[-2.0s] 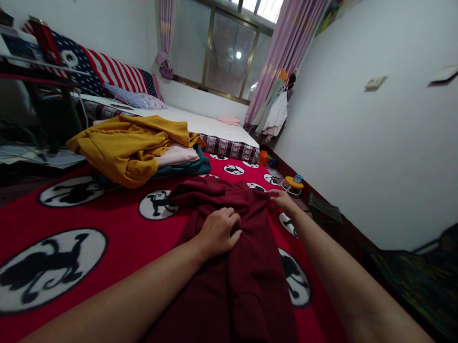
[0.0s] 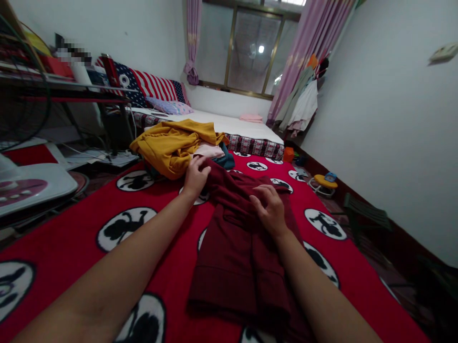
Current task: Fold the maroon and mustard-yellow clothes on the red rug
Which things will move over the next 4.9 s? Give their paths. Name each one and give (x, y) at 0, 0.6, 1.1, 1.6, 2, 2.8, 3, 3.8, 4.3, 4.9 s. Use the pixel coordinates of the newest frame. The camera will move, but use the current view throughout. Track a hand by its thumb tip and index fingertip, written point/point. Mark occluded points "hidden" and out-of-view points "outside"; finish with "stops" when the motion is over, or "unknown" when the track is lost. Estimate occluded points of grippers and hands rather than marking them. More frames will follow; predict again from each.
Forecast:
left hand: (208, 168)/(210, 157) (238, 206)/(241, 194) (214, 174)/(220, 177) unknown
right hand: (251, 196)/(252, 190) (243, 199)/(244, 200) (248, 195)/(250, 197) (235, 218)/(232, 222) (267, 194)/(271, 187) (272, 183)/(277, 189) (249, 173)/(248, 172) (235, 173)/(236, 166) (232, 207)/(238, 193) (243, 201)/(240, 200)

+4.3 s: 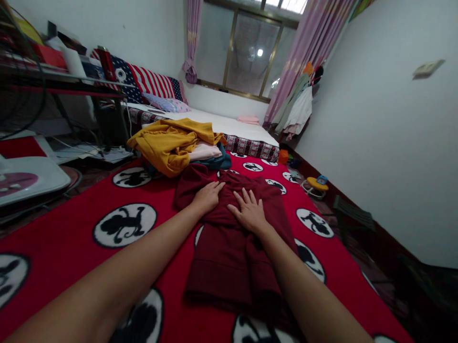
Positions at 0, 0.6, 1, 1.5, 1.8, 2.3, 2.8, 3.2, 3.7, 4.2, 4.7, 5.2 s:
maroon zip-up hoodie: (238, 238) (239, 238) (239, 236) (247, 246) (248, 248) (250, 247) (249, 247) (250, 247) (247, 248) (249, 248) (245, 248) (242, 247)
left hand: (215, 194)/(224, 184) (177, 188)/(171, 178) (188, 178)/(187, 183) (260, 226)/(266, 208) (246, 213)/(249, 208) (248, 202)/(249, 206) (246, 217)/(246, 199) (243, 196)/(246, 190) (249, 217)/(250, 201) (247, 222)/(243, 191) (227, 188)/(223, 183) (231, 181)/(233, 178)
right hand: (228, 206)/(234, 193) (239, 200)/(236, 200) (246, 194)/(241, 195) (288, 186)/(275, 187) (273, 195)/(276, 195) (299, 194)/(299, 195) (318, 208)/(314, 204) (285, 183)/(282, 182) (251, 204)/(252, 193) (292, 188)/(278, 191) (234, 221)/(235, 214) (233, 223)/(227, 222)

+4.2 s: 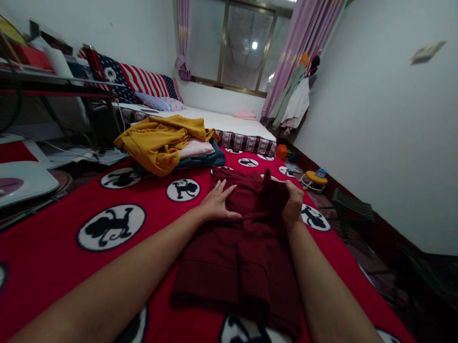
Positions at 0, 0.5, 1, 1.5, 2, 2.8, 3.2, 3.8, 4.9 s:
left hand: (240, 218)/(236, 186) (219, 184)/(216, 179) (223, 177)/(225, 174) (239, 195)/(242, 188) (245, 206)/(247, 197) (238, 256)/(250, 218) (223, 200)/(217, 181) (236, 191)/(240, 184) (187, 228)/(206, 231)
right hand: (285, 181)/(271, 185) (225, 218)/(226, 210) (224, 220)/(218, 219) (257, 186)/(256, 182) (250, 198)/(250, 187) (251, 205)/(253, 193) (269, 200)/(271, 195) (276, 201)/(275, 195) (290, 250)/(271, 236)

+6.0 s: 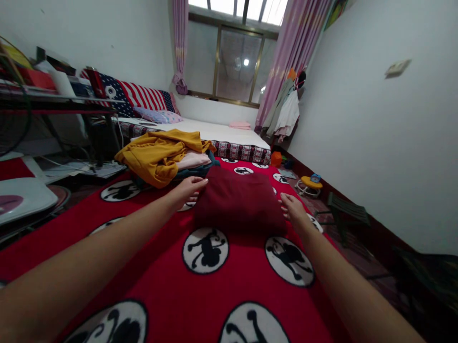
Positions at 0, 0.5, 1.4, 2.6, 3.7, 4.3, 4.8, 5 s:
maroon zip-up hoodie: (240, 202) (240, 217) (241, 216) (238, 214) (235, 213) stops
left hand: (213, 181)/(206, 182) (208, 221)/(211, 211) (220, 194)/(209, 184) (241, 198)/(236, 190) (214, 189)/(209, 180) (216, 180)/(219, 181) (207, 182)/(207, 184) (213, 189)/(215, 183)
right hand: (278, 195)/(278, 195) (277, 231)/(270, 226) (264, 203)/(275, 201) (247, 199)/(245, 192) (248, 200)/(247, 194) (235, 198)/(225, 194) (231, 193)/(227, 190) (231, 191)/(228, 188)

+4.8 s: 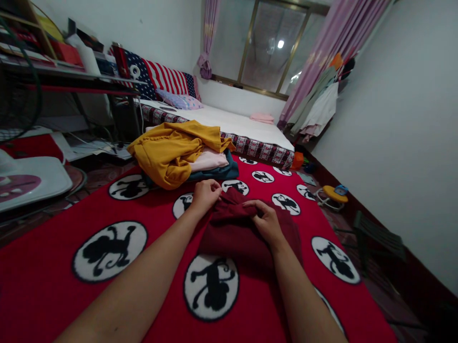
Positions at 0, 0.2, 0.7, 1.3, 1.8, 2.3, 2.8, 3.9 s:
maroon zip-up hoodie: (249, 232) (249, 233) (247, 233) (269, 179) (254, 196) (252, 194) (237, 204) (279, 208)
left hand: (222, 190)/(222, 192) (227, 199)/(230, 191) (233, 197)/(224, 187) (238, 179)/(236, 167) (218, 196)/(227, 198) (231, 195)/(221, 183) (230, 181)/(234, 178) (256, 217)/(255, 199)
right hand: (249, 212)/(244, 207) (249, 209)/(246, 205) (272, 205)/(278, 194) (298, 193)/(302, 185) (290, 206)/(285, 201) (274, 212)/(279, 199) (232, 236)/(220, 233) (302, 213)/(306, 215)

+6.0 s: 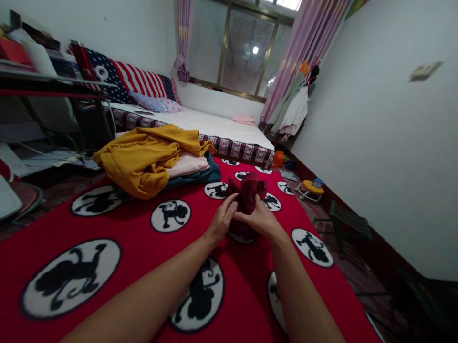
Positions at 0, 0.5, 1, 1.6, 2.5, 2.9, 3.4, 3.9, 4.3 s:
maroon zip-up hoodie: (248, 198) (260, 199) (263, 188) (265, 178) (260, 177) (263, 180) stops
left hand: (235, 200)/(238, 193) (226, 198)/(231, 196) (235, 204)/(236, 201) (238, 211)/(239, 205) (237, 216)/(242, 213) (238, 217)/(243, 215) (232, 209)/(237, 205) (206, 194)/(215, 191) (145, 144)/(132, 140)

